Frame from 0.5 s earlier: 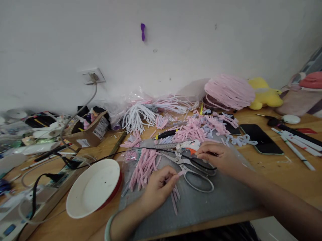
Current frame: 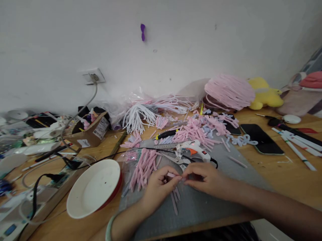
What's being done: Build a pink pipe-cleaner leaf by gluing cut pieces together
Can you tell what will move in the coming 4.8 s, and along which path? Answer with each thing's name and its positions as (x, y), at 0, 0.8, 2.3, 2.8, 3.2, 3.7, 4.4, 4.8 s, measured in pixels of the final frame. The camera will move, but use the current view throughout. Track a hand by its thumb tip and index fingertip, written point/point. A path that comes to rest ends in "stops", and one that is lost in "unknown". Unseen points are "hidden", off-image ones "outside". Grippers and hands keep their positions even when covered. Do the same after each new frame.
short pink pipe-cleaner piece: (175, 176) (171, 167) (167, 165) (167, 165) (166, 165) (176, 173) (182, 180) (184, 184)
left hand: (180, 177)/(179, 180) (173, 169)/(169, 177) (168, 166)/(168, 174) (168, 165)/(168, 174) (167, 163)/(167, 173) (175, 172)/(175, 186) (183, 178)/(179, 193) (186, 180)/(180, 196)
right hand: (184, 182)/(181, 182) (193, 152)/(196, 141) (198, 160)/(201, 162) (199, 159)/(202, 163) (198, 159)/(201, 161) (196, 151)/(194, 146) (194, 162)/(188, 163) (188, 180)/(186, 181)

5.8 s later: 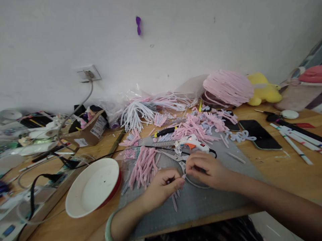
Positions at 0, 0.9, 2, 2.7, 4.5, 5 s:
short pink pipe-cleaner piece: (183, 177) (183, 178) (182, 177) (170, 163) (156, 158) (157, 157)
large silver scissors: (182, 162) (182, 162) (182, 162) (183, 161) (180, 170) (178, 169)
left hand: (187, 179)/(177, 191) (186, 182)/(174, 190) (187, 181)/(172, 186) (171, 162)/(171, 172) (156, 157)/(160, 168) (157, 156)/(162, 163)
right hand: (189, 167)/(190, 171) (187, 172)/(188, 176) (186, 169)/(189, 173) (193, 173)/(195, 165) (193, 194)/(186, 184) (186, 186)/(184, 186)

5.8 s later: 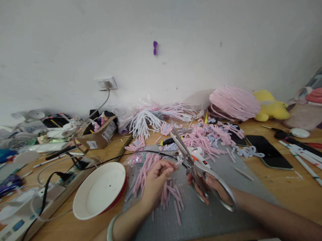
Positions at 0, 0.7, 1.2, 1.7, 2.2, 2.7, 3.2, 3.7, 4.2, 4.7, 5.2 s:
short pink pipe-cleaner piece: (177, 165) (178, 167) (179, 173) (165, 164) stops
large silver scissors: (192, 163) (192, 163) (191, 164) (188, 169) (187, 172) (187, 176) (186, 177) (187, 178) (188, 178) (186, 180) (187, 181)
left hand: (172, 168)/(171, 169) (178, 171)/(173, 172) (182, 179)/(184, 180) (164, 163)/(167, 180) (165, 162)/(170, 164) (164, 162)/(170, 167) (164, 162)/(170, 169) (165, 164)/(172, 171) (165, 163)/(167, 172) (165, 164)/(165, 175) (165, 165)/(166, 175)
right hand: (206, 178)/(187, 179) (205, 176)/(187, 179) (203, 176)/(187, 182) (203, 182)/(189, 187) (202, 190)/(189, 193) (202, 197)/(187, 193) (204, 201)/(188, 195) (201, 200)/(191, 197) (207, 203)/(187, 193) (206, 211)/(185, 197) (204, 211)/(185, 196)

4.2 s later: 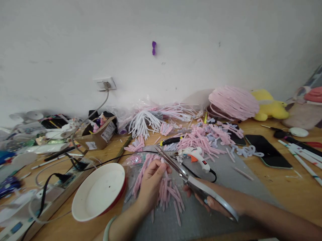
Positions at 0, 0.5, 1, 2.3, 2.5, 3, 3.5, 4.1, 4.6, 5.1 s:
short pink pipe-cleaner piece: (163, 162) (162, 163) (163, 163) (162, 166) (165, 170) (169, 177) (175, 181) (177, 182) (169, 177) (168, 179)
left hand: (164, 164)/(166, 173) (164, 164)/(164, 175) (164, 166)/(166, 176) (177, 173)/(168, 177) (179, 178)/(171, 178) (177, 180)/(177, 181) (176, 182)/(180, 182) (175, 182)/(178, 186) (174, 177)/(171, 185) (175, 179)/(177, 182)
right hand: (207, 203)/(186, 194) (205, 211)/(185, 197) (204, 212)/(184, 197) (196, 171)/(182, 174) (201, 172)/(177, 178) (203, 174)/(176, 179) (203, 174)/(176, 179) (207, 177)/(173, 182) (208, 167)/(174, 183) (211, 161)/(176, 180)

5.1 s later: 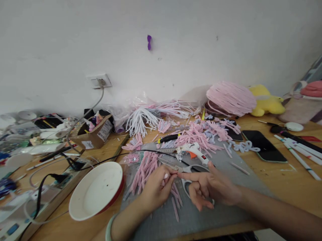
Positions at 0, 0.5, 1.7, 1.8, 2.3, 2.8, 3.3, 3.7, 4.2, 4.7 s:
short pink pipe-cleaner piece: (166, 176) (167, 176) (172, 181) (172, 180) (169, 174) (170, 176) (164, 167) (169, 173) (170, 177) hidden
left hand: (173, 176)/(174, 179) (172, 176)/(172, 183) (182, 186)/(181, 189) (181, 185)/(178, 189) (184, 182)/(172, 184) (185, 186)/(173, 188) (177, 175)/(168, 178) (183, 182)/(171, 184) (183, 183)/(170, 187) (157, 156)/(162, 168)
right hand: (208, 157)/(174, 177) (206, 157)/(176, 184) (183, 179)/(183, 202) (184, 179)/(183, 201) (185, 178)/(186, 201) (185, 183)/(185, 205) (183, 179)/(184, 208) (184, 175)/(183, 203) (184, 180)/(183, 204) (186, 199)/(188, 200)

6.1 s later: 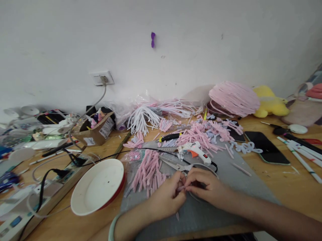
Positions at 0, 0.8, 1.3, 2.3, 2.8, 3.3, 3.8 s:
short pink pipe-cleaner piece: (181, 189) (179, 179) (180, 177) (184, 168) (186, 163) (186, 170) (187, 174)
looped pink pipe-cleaner piece: hidden hidden (131, 135) (161, 151) (180, 152) (181, 156) (185, 160)
left hand: (185, 192)/(186, 190) (143, 159)/(143, 165) (132, 144)/(130, 146) (167, 162)/(168, 159) (188, 163)/(186, 163) (189, 168)/(186, 172) (192, 173)/(187, 177)
right hand: (186, 189)/(186, 190) (187, 180)/(183, 180) (188, 175)/(184, 177) (191, 167)/(188, 168) (195, 164)/(190, 164) (190, 174)/(189, 175) (192, 179)/(191, 183)

